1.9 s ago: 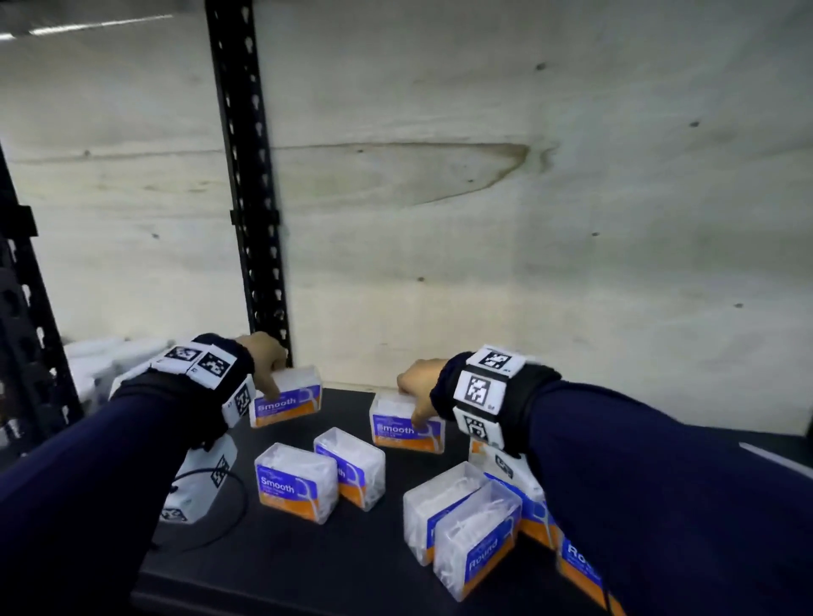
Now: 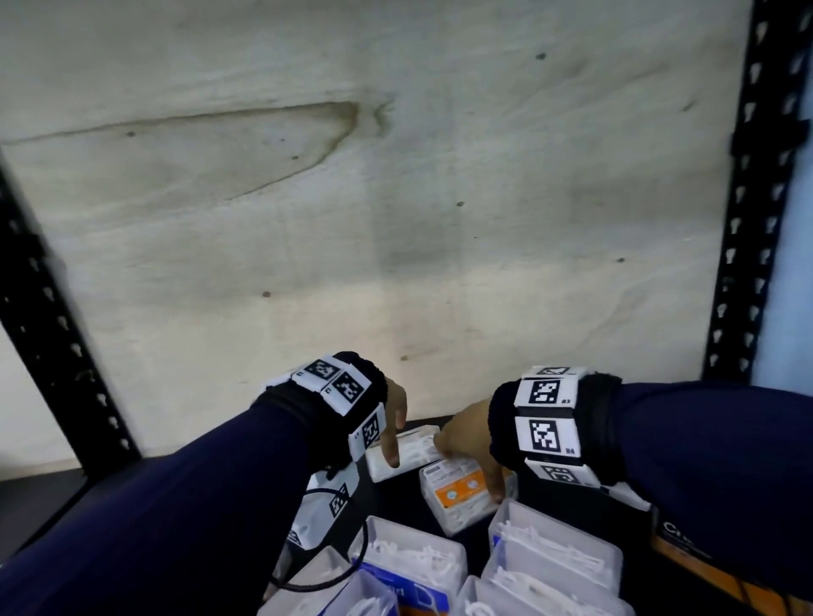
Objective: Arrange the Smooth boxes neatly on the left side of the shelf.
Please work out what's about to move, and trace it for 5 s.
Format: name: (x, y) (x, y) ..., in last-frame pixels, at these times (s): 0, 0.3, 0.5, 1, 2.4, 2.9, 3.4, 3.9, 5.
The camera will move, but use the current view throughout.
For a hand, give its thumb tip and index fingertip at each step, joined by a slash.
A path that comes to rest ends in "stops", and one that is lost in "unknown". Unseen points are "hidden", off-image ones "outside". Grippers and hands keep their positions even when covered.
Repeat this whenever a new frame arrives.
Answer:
Smooth floss pick box: hidden hidden hidden hidden (92, 560) (92, 560) (92, 560) (44, 582) (53, 587)
Smooth floss pick box: hidden hidden hidden hidden (247, 548) (247, 548) (247, 548) (250, 547) (265, 532)
Smooth floss pick box: (404, 452) (408, 449) (397, 447) (393, 443) (130, 491) (134, 517) (122, 523) (90, 525) (90, 525)
Smooth floss pick box: (462, 493) (469, 485) (473, 460) (474, 457) (279, 482) (274, 489) (243, 492) (203, 495) (203, 495)
left hand: (393, 461)/(395, 431) (395, 455)/(401, 438) (380, 440)/(381, 432) (383, 439)/(373, 430) (148, 475)/(174, 446) (149, 507)/(185, 479) (147, 508)/(185, 472) (44, 571)/(53, 555) (28, 606)/(91, 541)
right hand: (491, 492)/(447, 442) (478, 474)/(459, 446) (483, 430)/(475, 430) (491, 457)/(479, 430) (280, 475)/(294, 442) (285, 485)/(294, 456) (252, 495)/(266, 453) (233, 548)/(249, 507) (256, 525)/(256, 491)

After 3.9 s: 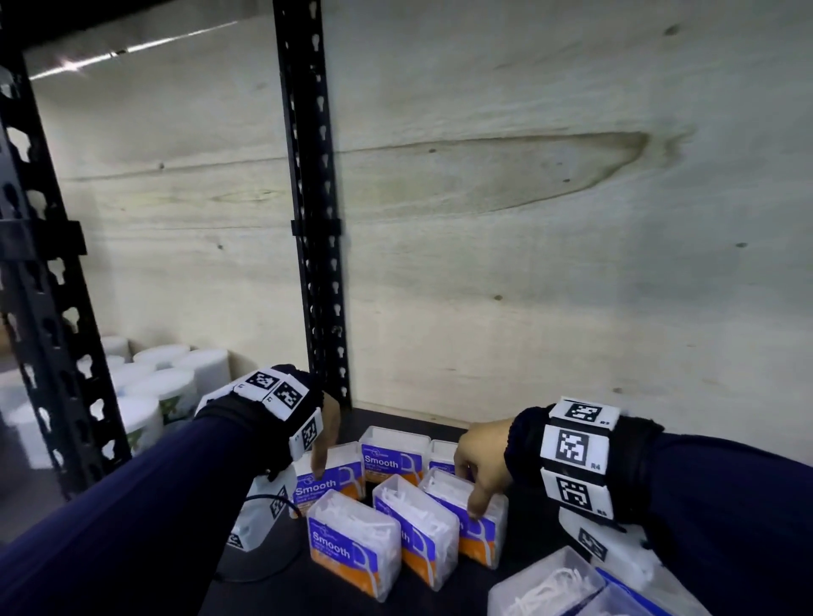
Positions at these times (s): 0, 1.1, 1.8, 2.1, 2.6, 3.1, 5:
Smooth floss pick box: (329, 478) (331, 483) (371, 476) (376, 478) (376, 478) (367, 473) (376, 463)
Smooth floss pick box: (466, 516) (480, 508) (463, 497) (464, 499) (456, 496) (450, 492) (428, 476)
Smooth floss pick box: (395, 456) (395, 456) (395, 456) (395, 456) (393, 439) stops
Smooth floss pick box: (443, 457) (443, 457) (443, 457) (443, 457) (456, 455) (453, 453) (435, 442)
Smooth floss pick box: (354, 544) (354, 544) (354, 544) (354, 544) (354, 544) (354, 544) (361, 499)
left hand: (321, 469)/(320, 460) (313, 490)/(341, 459) (356, 464)/(381, 450) (369, 465)/(390, 437) (356, 472)/(392, 421) (354, 461)/(381, 420) (338, 490)/(361, 452)
right hand: (465, 511)/(466, 480) (486, 499)/(474, 468) (466, 486)/(461, 450) (469, 485)/(462, 443) (476, 493)/(481, 456) (488, 486)/(467, 441) unknown

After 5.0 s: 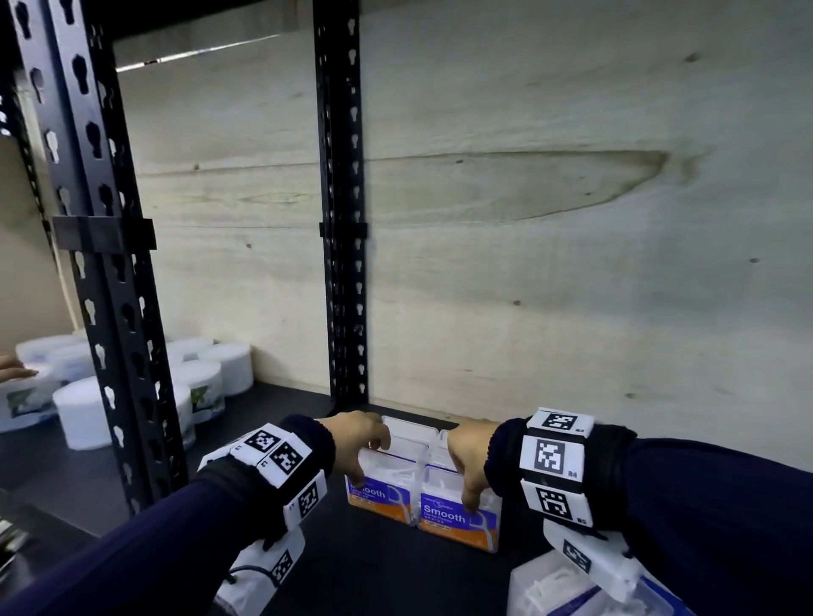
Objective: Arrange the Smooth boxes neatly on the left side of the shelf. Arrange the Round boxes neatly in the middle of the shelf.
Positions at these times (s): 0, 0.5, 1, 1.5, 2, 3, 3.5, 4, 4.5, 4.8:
Smooth floss pick box: (382, 489) (384, 489) (385, 490) (388, 491) (388, 492) hidden hidden (400, 492) stops
Smooth floss pick box: hidden (460, 509) (463, 509) (466, 510) (468, 512) (489, 514) stops
Round floss pick box: (549, 584) (549, 584) (549, 584) (549, 584) (549, 584) (549, 584) (552, 589) (585, 472) (644, 501) (658, 510)
Round floss pick box: (653, 578) (653, 578) (653, 578) (653, 578) (653, 578) (653, 578) (650, 586) (732, 487) (785, 532) (784, 539)
left hand: (364, 478)/(383, 445) (375, 484)/(407, 436) (380, 485)/(408, 437) (383, 486)/(411, 437) (379, 486)/(411, 438) (511, 516)/(513, 493) (562, 594)/(557, 558) (563, 460)/(568, 425) (608, 482)/(617, 463) (612, 487)/(621, 466)

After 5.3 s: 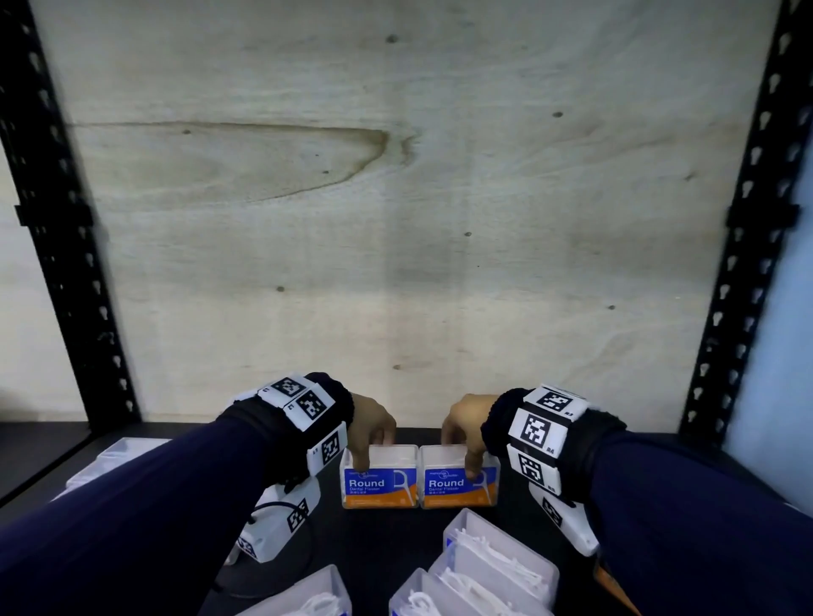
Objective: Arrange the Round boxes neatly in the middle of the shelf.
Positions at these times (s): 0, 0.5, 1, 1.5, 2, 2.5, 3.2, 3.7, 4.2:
Round floss pick box: (380, 476) (366, 510) (366, 510) (366, 510) (386, 471) (390, 462) (381, 465) stops
Round floss pick box: (302, 596) outside (325, 562) (376, 508) (378, 506) (378, 505) (378, 493) stops
Round floss pick box: (459, 476) (442, 508) (442, 508) (442, 508) (441, 469) (440, 460) (454, 456) stops
Round floss pick box: (502, 547) (500, 547) (502, 544) (466, 502) (465, 503) (465, 501) (458, 483) stops
Round floss pick box: (483, 584) (483, 584) (483, 584) (483, 584) (483, 584) (483, 584) (503, 613) (490, 554) (473, 533)
Round floss pick box: (428, 597) (428, 597) (428, 597) (428, 597) (428, 597) (428, 597) outside outside (375, 540)
left hand: (369, 462)/(388, 442) (330, 594)/(314, 553) (331, 565)/(338, 513) (374, 506)/(385, 462) (371, 517)/(396, 431) (367, 510)/(386, 441) outside/(451, 577) (387, 614)/(409, 540) (357, 534)/(373, 476)
right hand: (469, 473)/(446, 440) (499, 553)/(505, 526) (511, 561)/(509, 554) (476, 494)/(457, 456) (472, 505)/(446, 426) (476, 513)/(461, 457) outside/(489, 573) (509, 552)/(492, 511) (489, 527)/(476, 474)

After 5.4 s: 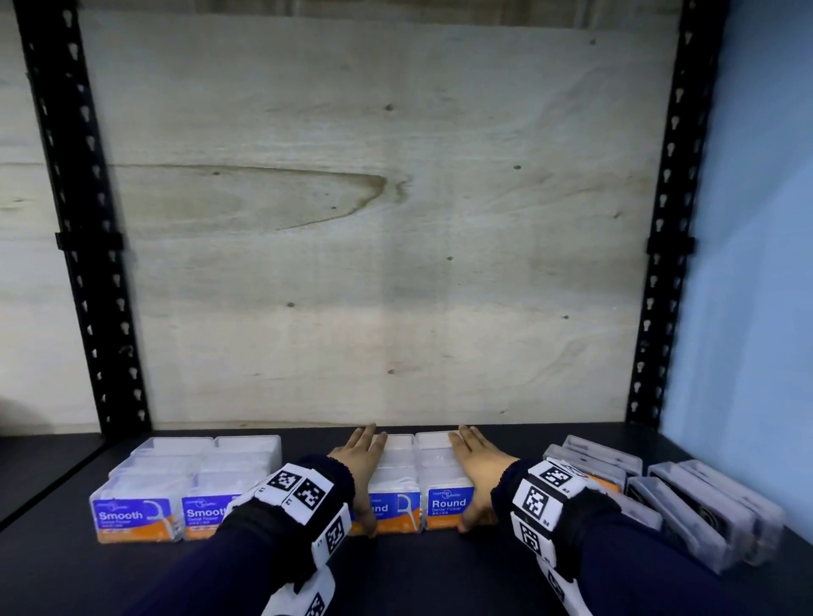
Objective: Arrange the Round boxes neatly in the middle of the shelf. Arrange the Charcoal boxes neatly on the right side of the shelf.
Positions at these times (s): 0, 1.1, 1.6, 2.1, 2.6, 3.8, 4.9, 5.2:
Charcoal floss pick box: (603, 453) (603, 453) (603, 453) (603, 453) (603, 453) (586, 454) (557, 446) (558, 444)
Charcoal floss pick box: (739, 505) (739, 505) (739, 505) (739, 505) (739, 505) (713, 487) (624, 456) (622, 454)
left hand: (371, 527)/(384, 426) outside/(605, 574) outside outside outside/(651, 592) (591, 449)/(588, 444) (553, 443)/(550, 430) (556, 445)/(556, 430)
right hand: (457, 523)/(452, 422) outside outside/(755, 594) outside/(761, 597) outside/(751, 599) (732, 477)/(719, 468) (638, 439)/(611, 423) (634, 442)/(605, 417)

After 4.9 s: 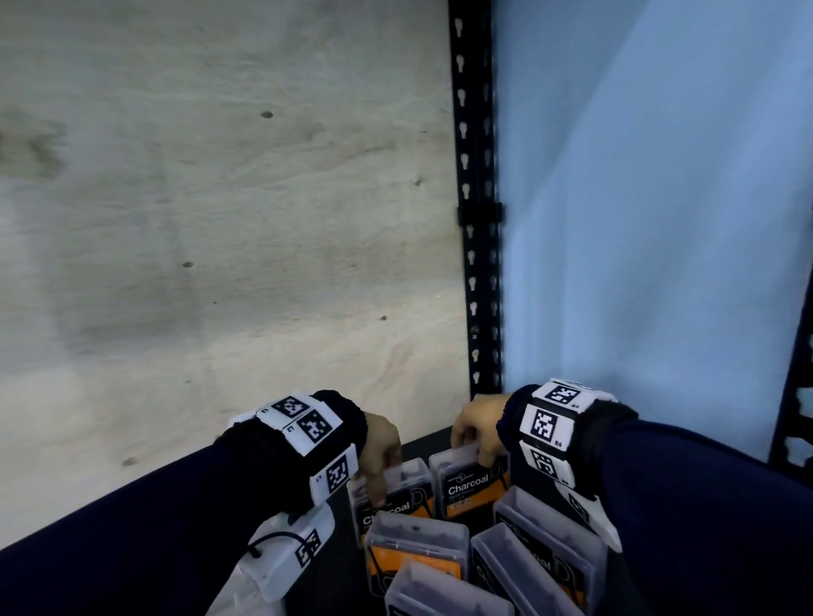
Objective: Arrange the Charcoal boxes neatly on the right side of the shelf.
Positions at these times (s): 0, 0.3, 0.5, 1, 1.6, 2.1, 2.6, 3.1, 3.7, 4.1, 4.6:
Charcoal floss pick box: (393, 495) (393, 496) (392, 495) hidden hidden (381, 528) (381, 528) (381, 528) (381, 528) (408, 481) (412, 484)
Charcoal floss pick box: (470, 479) (467, 479) (469, 476) (470, 470) (470, 470) (470, 470) (470, 470) (470, 470) (461, 462) (455, 461) (443, 464)
Charcoal floss pick box: (417, 547) (417, 547) (417, 547) (415, 539) (414, 539) (437, 525) (439, 520) (431, 530) (433, 536) (424, 534) (419, 534)
Charcoal floss pick box: (553, 540) (553, 540) (553, 540) (529, 516) (521, 511) (535, 515) (533, 516) (533, 517) (498, 497) (488, 495) (482, 497)
left hand: (386, 497)/(386, 470) (387, 503)/(391, 471) (394, 495)/(418, 450) (412, 537)/(398, 514) (430, 527)/(425, 498) (423, 526)/(418, 467) (429, 502)/(388, 489) (444, 505)/(439, 473) (389, 555)/(386, 519) (399, 531)/(393, 453) (401, 534)/(385, 497)
right hand: (480, 458)/(452, 439) (476, 465)/(444, 434) (504, 475)/(486, 441) (552, 520)/(522, 480) (541, 513)/(518, 473) (560, 516)/(534, 474) (563, 510)/(544, 479) (556, 486)/(541, 470) (528, 480)/(493, 451) (505, 481)/(461, 427) (496, 497)/(453, 437)

